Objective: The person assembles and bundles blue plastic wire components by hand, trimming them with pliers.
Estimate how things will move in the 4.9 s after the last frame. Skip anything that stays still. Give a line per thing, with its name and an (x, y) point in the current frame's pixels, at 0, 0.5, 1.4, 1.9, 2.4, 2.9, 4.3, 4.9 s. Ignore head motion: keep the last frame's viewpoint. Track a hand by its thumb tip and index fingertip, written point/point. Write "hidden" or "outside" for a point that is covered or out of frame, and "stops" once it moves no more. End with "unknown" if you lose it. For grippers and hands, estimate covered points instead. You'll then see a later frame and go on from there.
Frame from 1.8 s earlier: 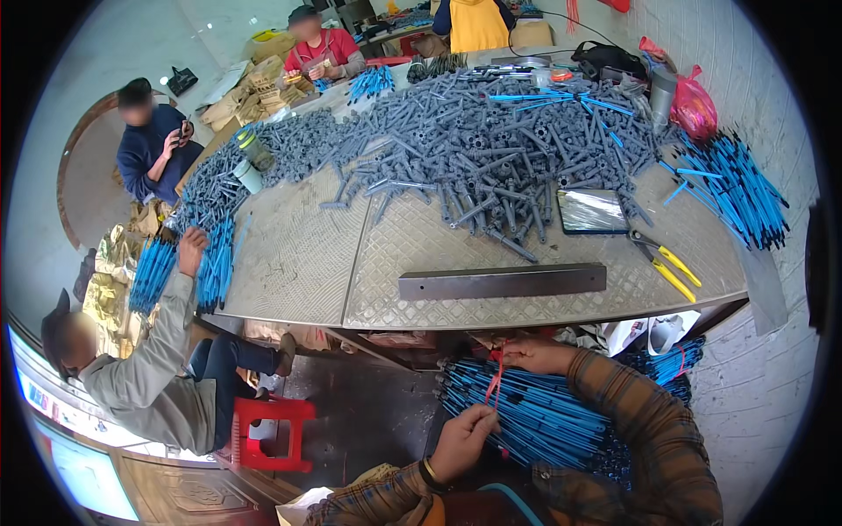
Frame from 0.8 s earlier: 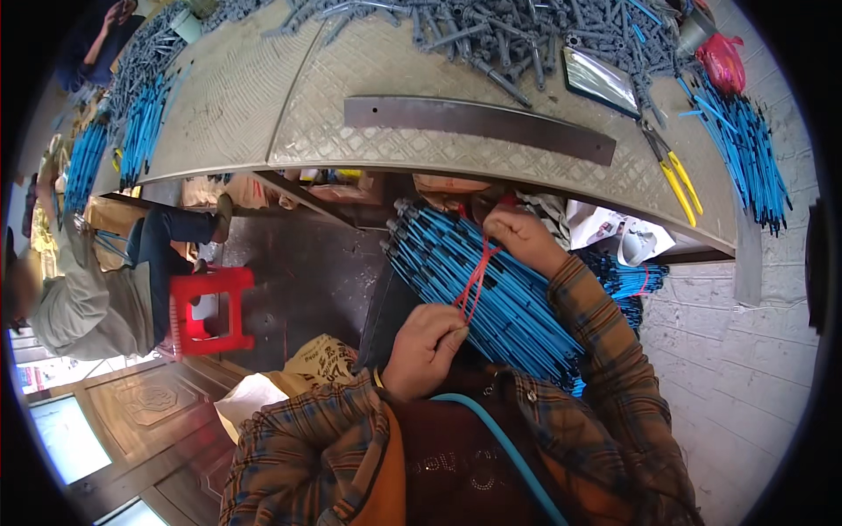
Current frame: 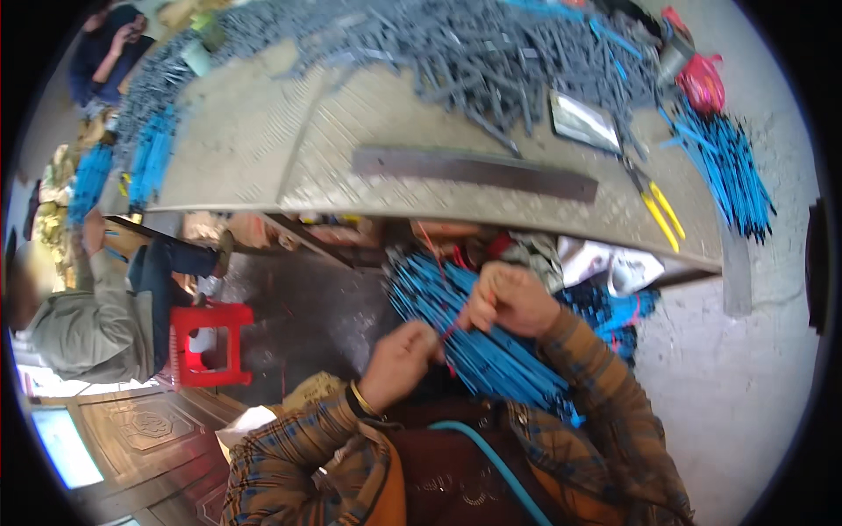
large bundle of blue plastic rods: (484, 342) (481, 331) (468, 328) (478, 332) (484, 332) (480, 348) (449, 372) (444, 388)
red tie string: (451, 326) (482, 307) (459, 324) (475, 331) (479, 331) (478, 349) (450, 372) (450, 385)
left hand: (433, 337)/(437, 345) (468, 314)/(482, 314) (453, 350)/(448, 356) (457, 373)/(457, 382) (449, 378)/(448, 387) (408, 382)/(414, 394) (454, 315)/(460, 321) (459, 312)/(467, 321)
right hand: (496, 277)/(493, 301) (505, 252)/(505, 278) (474, 307)/(488, 306) (474, 275)/(490, 277) (465, 296)/(477, 305) (458, 315)/(468, 333) (420, 351)/(438, 346) (440, 342)/(447, 348)

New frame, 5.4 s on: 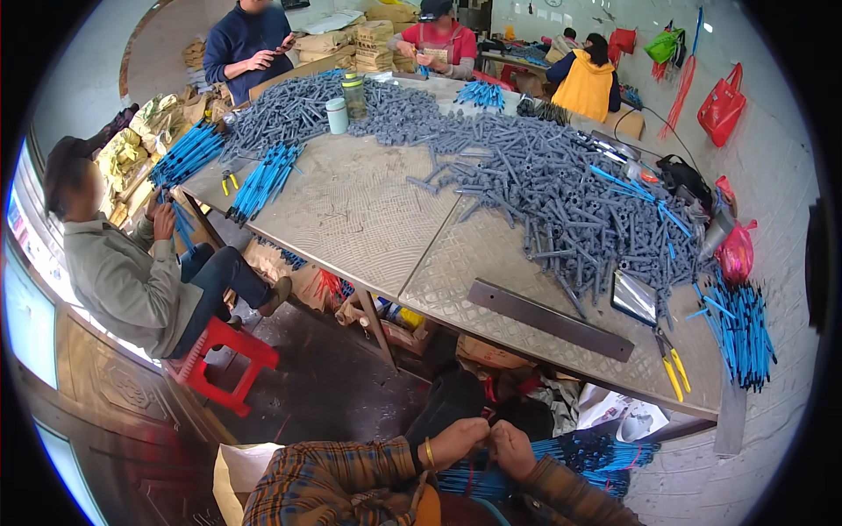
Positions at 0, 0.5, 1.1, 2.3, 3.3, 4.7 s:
large bundle of blue plastic rods: (480, 479) (479, 468) (472, 462) (504, 463) (500, 457) (495, 456)
red tie string: (471, 477) (471, 469) (476, 455) (469, 443) (471, 470) (469, 427)
left hand: (488, 427)/(484, 440) (480, 441)/(474, 440) (488, 408)/(488, 404) (453, 487)/(467, 446) (471, 460)/(471, 457) (475, 444)/(461, 457)
right hand: (494, 428)/(490, 442) (478, 416)/(470, 422) (480, 422)/(482, 443) (479, 457)/(477, 477) (501, 425)/(491, 451) (466, 462)/(476, 458)

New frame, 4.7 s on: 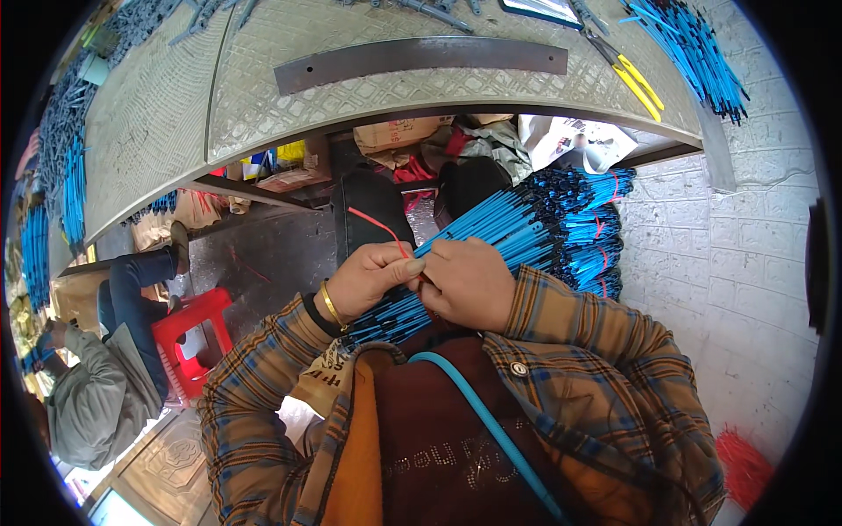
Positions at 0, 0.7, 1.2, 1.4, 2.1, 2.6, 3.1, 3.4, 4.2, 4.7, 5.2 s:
large bundle of blue plastic rods: (454, 263) (459, 262) (453, 260) (460, 260) (455, 258) (463, 259) (462, 254) (461, 255) (443, 280) (454, 262) (457, 264)
red tie string: (399, 243) (401, 244) (430, 297) (428, 294) hidden hidden hidden hidden hidden hidden (428, 290)
left hand: (417, 263)/(414, 288) (419, 266)/(419, 282) (430, 258)/(421, 263) (426, 261)/(410, 261) (435, 291)/(429, 297) (434, 287)/(433, 282) (432, 284)/(426, 289) (430, 288)/(421, 288) (425, 284)/(430, 278) (422, 276)/(428, 262) (421, 269)/(422, 259)
right hand: (425, 287)/(434, 276) (442, 316)/(439, 307) (448, 306)/(454, 314) (445, 320)/(452, 320) (448, 313)/(448, 319) (438, 292)/(433, 282) (451, 305)/(456, 296) (451, 317)/(450, 310) (440, 260)/(425, 252) (439, 257)/(425, 245) (439, 253)/(431, 248)

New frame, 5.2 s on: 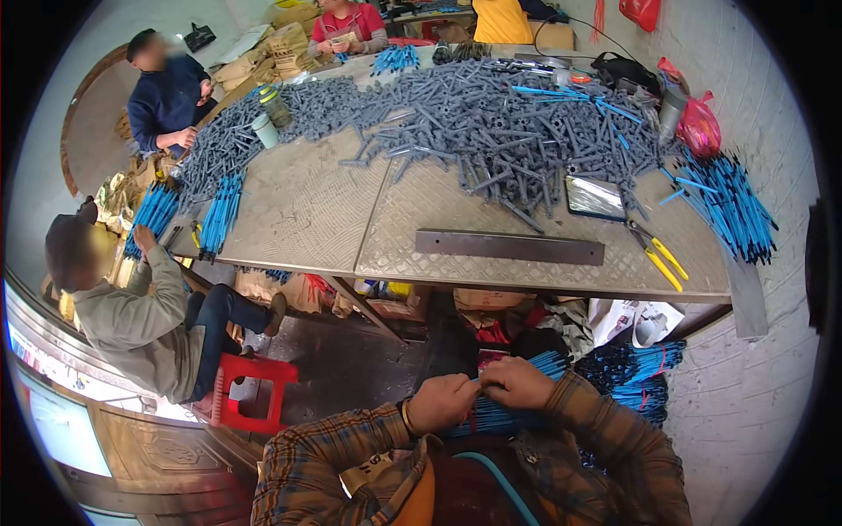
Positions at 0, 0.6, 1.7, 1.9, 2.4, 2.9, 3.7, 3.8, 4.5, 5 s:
large bundle of blue plastic rods: (500, 401) (501, 403) (511, 393) (512, 394) (343, 250) (275, 166) (507, 279) (599, 347) (621, 422) (639, 369)
red tie string: (474, 414) (475, 417) hidden hidden hidden (322, 200) hidden hidden (638, 378) (668, 370)
left hand: (473, 398)/(476, 389) (477, 394)/(474, 389) (485, 420)/(510, 365) (487, 423)/(507, 367) (353, 322)/(303, 245) (305, 200)/(243, 192) (473, 379)/(478, 315) (540, 405)/(560, 325) (609, 392)/(639, 390) (446, 340)/(454, 319)
right hand: (490, 391)/(485, 387) (490, 391)/(487, 387) (539, 418)/(531, 410) (541, 424)/(533, 415) (530, 461)/(516, 452) (515, 429)/(502, 420) (536, 425)/(564, 349) (564, 430)/(573, 380) (629, 420)/(614, 409) (632, 400)/(647, 405)

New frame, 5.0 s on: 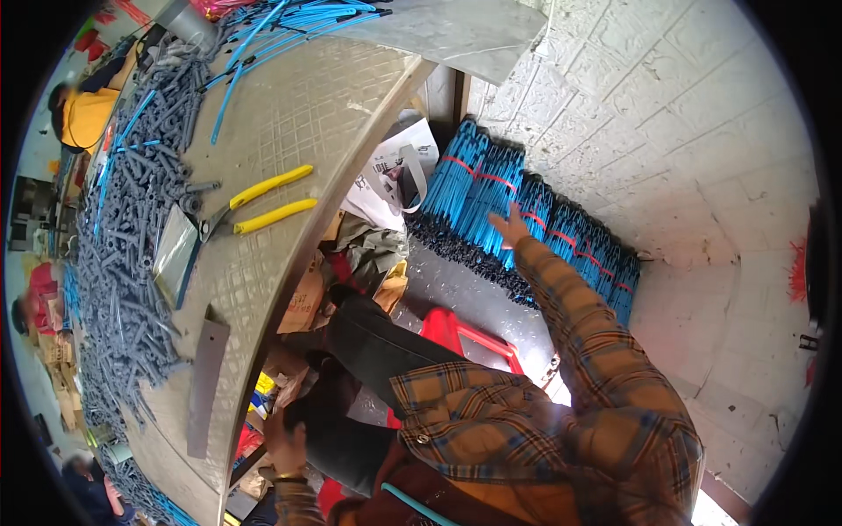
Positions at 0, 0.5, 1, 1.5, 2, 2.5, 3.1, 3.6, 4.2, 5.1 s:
small bunch of blue rods with black tips: hidden hidden hidden hidden hidden hidden (319, 46) (295, 98) (167, 268) (247, 480)
left hand: (302, 427)/(285, 410) (319, 413)/(303, 405) (316, 422)/(301, 417) (313, 426)/(300, 421) unknown
right hand: (489, 221)/(510, 199) (440, 246)/(437, 248) outside unknown

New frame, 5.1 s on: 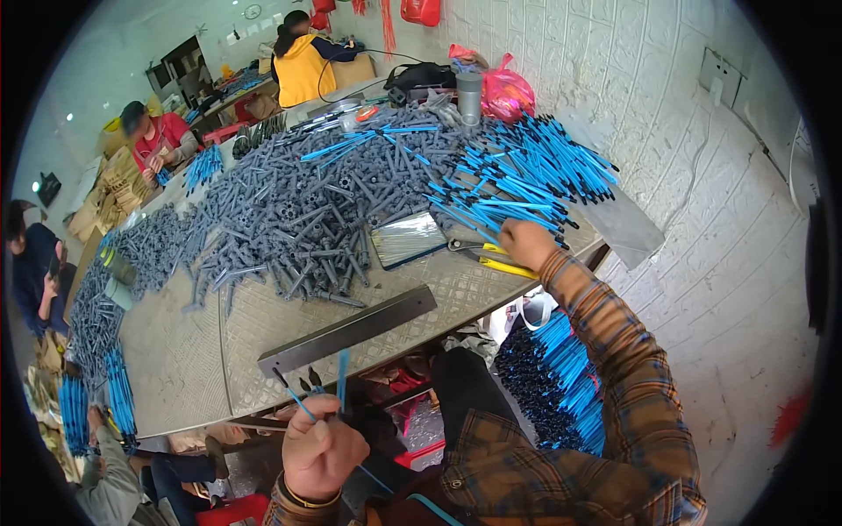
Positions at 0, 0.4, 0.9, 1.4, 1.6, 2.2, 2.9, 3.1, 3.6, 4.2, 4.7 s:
small bunch of blue rods with black tips: (322, 414) (339, 325) (337, 382) (346, 410) (345, 402) (354, 364) (333, 378) (351, 404) (354, 381) (362, 379) (366, 382)
few blue rods with black tips: hidden hidden hidden (496, 222) (480, 209) (405, 237) (399, 365) (388, 403) (351, 392) (362, 390) (370, 387)
few blue rods with black tips: hidden hidden hidden hidden hidden (510, 215) (510, 215) (504, 204) (482, 211) (495, 191) (477, 205)
left hand: (302, 426)/(322, 415) (315, 337)/(306, 321) (312, 417)/(291, 406) (320, 443)/(321, 426) (348, 438)/(358, 417) (337, 357)/(336, 338) (316, 376)/(318, 359) (335, 408)/(346, 392) (356, 378)/(364, 357) (361, 372)/(366, 353) (372, 377)/(376, 357)
right hand: (497, 238)/(507, 239) (453, 358)/(445, 351) (463, 394)/(450, 364) (491, 273)/(486, 268) (508, 226)/(511, 222) (470, 285)/(469, 271) (469, 316)/(455, 300) (530, 225)/(533, 216) (517, 217)/(526, 227) (511, 209)/(525, 220) (491, 207)/(504, 209)

